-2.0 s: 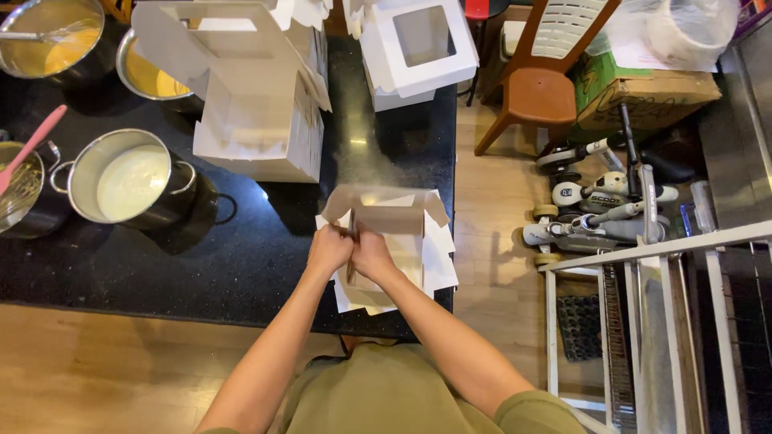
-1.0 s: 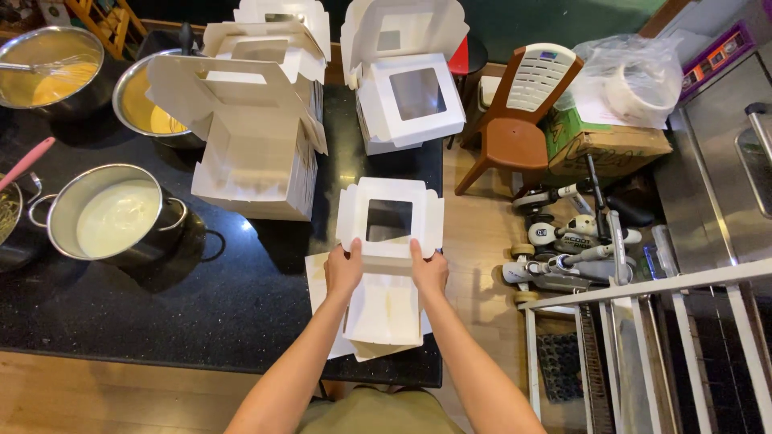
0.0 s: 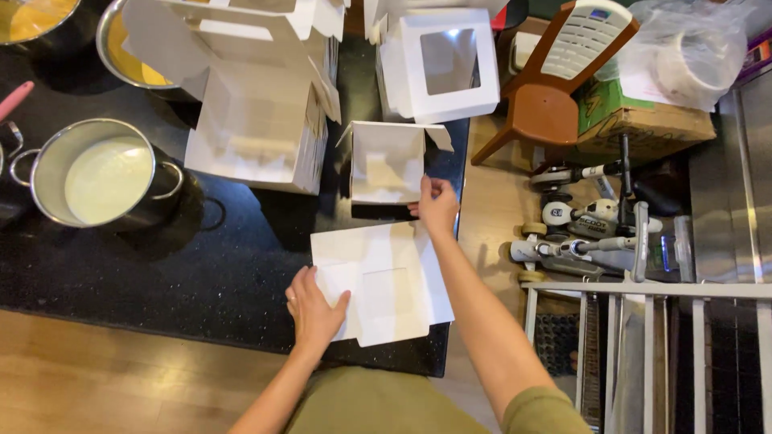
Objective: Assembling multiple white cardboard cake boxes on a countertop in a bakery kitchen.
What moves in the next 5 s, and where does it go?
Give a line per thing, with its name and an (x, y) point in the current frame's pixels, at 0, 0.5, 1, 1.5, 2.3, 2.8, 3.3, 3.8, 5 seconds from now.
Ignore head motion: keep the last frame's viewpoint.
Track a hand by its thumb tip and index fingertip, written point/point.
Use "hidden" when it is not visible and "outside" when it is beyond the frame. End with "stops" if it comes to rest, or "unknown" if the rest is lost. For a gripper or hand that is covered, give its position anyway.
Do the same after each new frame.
white cardboard cake box with window lid: (390, 160) (402, 180) stops
white cardboard cake box with window lid: (380, 283) (381, 304) (393, 314) (364, 335) (366, 360) (369, 372) (364, 357) (362, 341) (371, 278)
left hand: (347, 294)/(312, 267) (339, 316)/(307, 294) (355, 395)/(358, 331) (329, 257)/(341, 243) (341, 246)/(347, 235) (345, 262)/(351, 255) (330, 274)/(342, 261) (333, 330)/(348, 318) (358, 356)/(336, 339)
right hand: (422, 178)/(424, 183) (437, 294)/(456, 285) (461, 311)/(457, 309) (433, 327)/(427, 328) (379, 248)/(371, 228) (382, 274)/(373, 259) (363, 341)/(363, 305) (357, 350)/(361, 325) (402, 361)/(407, 350)

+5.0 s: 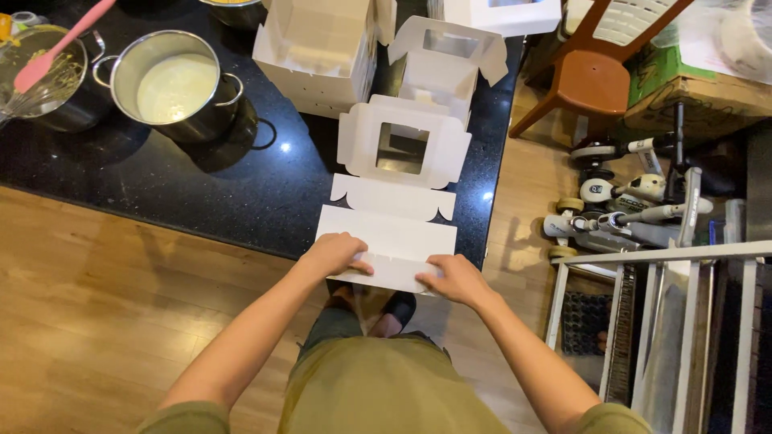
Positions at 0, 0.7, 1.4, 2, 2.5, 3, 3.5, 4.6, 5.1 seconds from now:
white cardboard cake box with window lid: (393, 205) (399, 226) (395, 243) (392, 243) (395, 248) (399, 251) (403, 224) (397, 224) (403, 221)
left hand: (373, 274)/(353, 259) (369, 155)/(354, 152) (395, 192)/(375, 158) (353, 221)/(341, 216) (387, 245)/(366, 214) (351, 308)/(343, 296) (355, 276)/(360, 247) (350, 306)/(334, 287) (362, 316)/(347, 276)
right hand: (416, 278)/(422, 273) (451, 173)/(460, 178) (409, 195)/(434, 160) (430, 231)/(442, 227) (403, 252)/(418, 222) (458, 298)/(487, 293) (432, 281)/(442, 265) (428, 316)/(434, 308) (410, 321)/(422, 285)

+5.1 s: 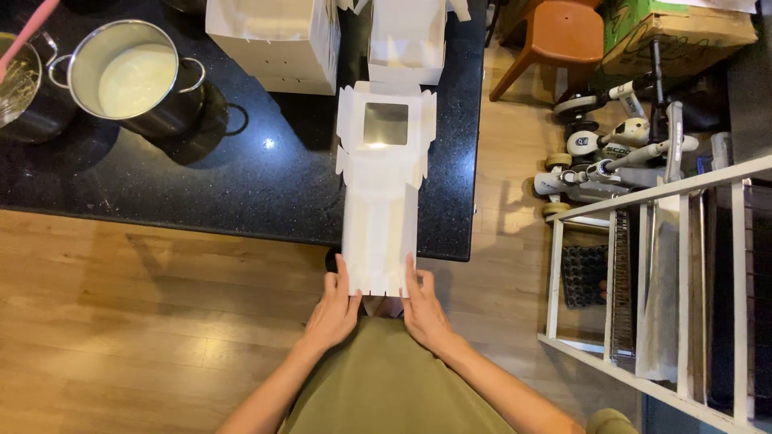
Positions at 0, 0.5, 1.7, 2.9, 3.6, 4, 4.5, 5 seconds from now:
white cardboard cake box with window lid: (384, 195) (380, 194) (368, 181) (370, 188) (368, 183) (369, 181) (368, 182) (367, 190)
left hand: (355, 294)/(334, 256) (430, 239)/(416, 222) (373, 235)/(364, 220) (322, 287)/(317, 259) (337, 261)/(331, 240) (332, 246)/(313, 228) (404, 209)/(401, 210) (410, 205)/(409, 205)
right hand: (403, 293)/(410, 256) (419, 290)/(420, 275) (410, 220)/(425, 205) (340, 230)/(343, 218) (335, 235)/(342, 238) (348, 214)/(356, 222) (412, 162)/(417, 167) (405, 191)/(412, 197)

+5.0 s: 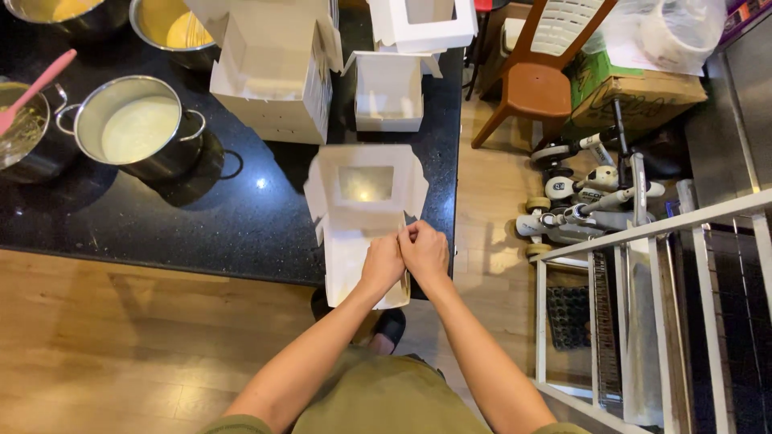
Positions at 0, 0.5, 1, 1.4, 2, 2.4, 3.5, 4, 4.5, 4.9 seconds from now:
white cardboard cake box with window lid: (388, 92) (388, 92) (388, 92) (388, 92) (388, 92) (388, 92) (388, 92) (384, 92) (394, 69) (385, 63)
white cardboard cake box with window lid: (367, 227) (378, 239) (373, 234) (373, 223) (378, 236) (379, 238) (457, 243) (398, 163) (393, 136) (390, 132)
left hand: (407, 241)/(406, 240) (400, 235)/(398, 233) (320, 222)/(322, 221) (328, 210)/(321, 217) (335, 234)/(328, 238) (344, 239)/(325, 211) (366, 163)/(376, 138) (376, 186)/(376, 173) (389, 206)/(390, 183) (386, 198)/(386, 181)
right hand: (402, 227)/(409, 233) (416, 237)/(424, 238) (329, 248)/(341, 235) (340, 244)/(343, 244) (333, 242)/(330, 233) (400, 246)/(404, 247) (475, 249)/(492, 234) (426, 164)/(420, 151) (423, 131)/(436, 91) (420, 135)/(430, 95)

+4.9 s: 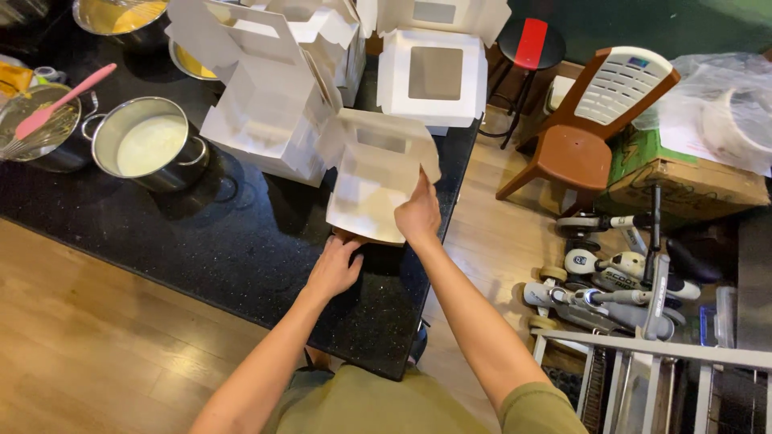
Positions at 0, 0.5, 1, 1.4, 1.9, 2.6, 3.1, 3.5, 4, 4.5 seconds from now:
white cardboard cake box with window lid: (374, 130) (376, 125) (371, 130) (374, 140) (370, 143) (386, 140) (392, 140) (412, 138) (421, 138) (419, 142)
white cardboard cake box with window lid: (374, 193) (378, 189) (384, 193) (385, 197) (393, 197) (393, 197) (391, 199) (404, 196) stops
left hand: (360, 257)/(363, 239) (336, 252)/(346, 235) (335, 240)/(335, 235) (343, 226)/(341, 219) (349, 227)/(340, 201) (350, 226)/(347, 206) (343, 219)/(338, 206) (293, 174)/(263, 184) (319, 163)/(302, 181) (316, 164)/(302, 178)
right hand: (404, 200)/(420, 163) (416, 208)/(421, 163) (419, 203)/(422, 160) (420, 199)/(420, 160) (426, 197)/(427, 166) (422, 202)/(434, 169) (425, 203)/(435, 186) (439, 199)/(449, 194) (458, 241)/(447, 232) (426, 244)/(442, 236)

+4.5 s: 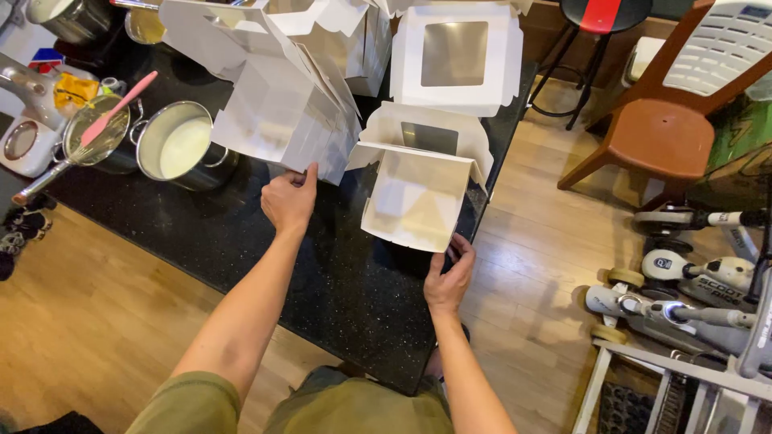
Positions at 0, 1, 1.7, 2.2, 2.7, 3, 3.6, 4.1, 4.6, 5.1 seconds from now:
white cardboard cake box with window lid: (426, 133) (421, 130) (376, 133) (381, 170) (389, 169) (379, 180) (353, 181) stops
white cardboard cake box with window lid: (416, 197) (412, 199) (367, 195) (357, 223) (363, 212) (354, 226) (335, 237) stops
left hand: (315, 165)/(305, 180) (326, 180)/(313, 190) (328, 222)/(335, 222) (310, 248)/(326, 242) (313, 243)/(324, 240) (308, 236)/(318, 234) (221, 182)/(231, 178) (306, 60)/(281, 89) (269, 100)/(261, 125) (163, 5)/(158, 13)
right hand: (435, 249)/(458, 237) (437, 254)/(454, 244) (379, 259)/(415, 224) (359, 310)/(404, 262) (384, 295)/(424, 260) (375, 306)/(408, 272) (425, 251)/(429, 240) (410, 171)/(404, 163) (327, 122)/(343, 94) (317, 81)/(331, 58)

